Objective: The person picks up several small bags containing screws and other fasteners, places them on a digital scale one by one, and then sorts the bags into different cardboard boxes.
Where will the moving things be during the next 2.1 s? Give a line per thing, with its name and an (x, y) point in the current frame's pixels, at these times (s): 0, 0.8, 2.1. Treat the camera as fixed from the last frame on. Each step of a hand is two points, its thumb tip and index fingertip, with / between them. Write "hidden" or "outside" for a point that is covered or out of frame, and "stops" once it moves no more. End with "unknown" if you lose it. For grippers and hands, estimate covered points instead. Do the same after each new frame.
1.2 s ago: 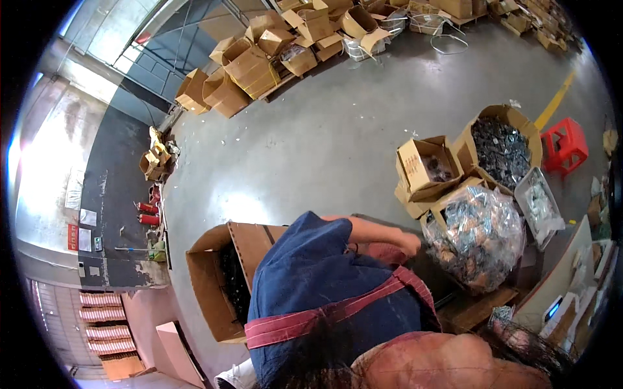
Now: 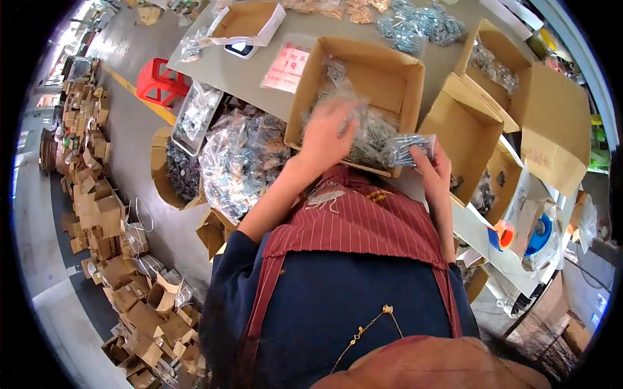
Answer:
open cardboard box of bagged fasteners: (358, 103) (392, 80) (403, 108)
left hand: (357, 132)/(364, 112) (343, 86)/(343, 56) outside
right hand: (413, 151)/(411, 144) (421, 119)/(427, 123) (424, 33)/(432, 30)

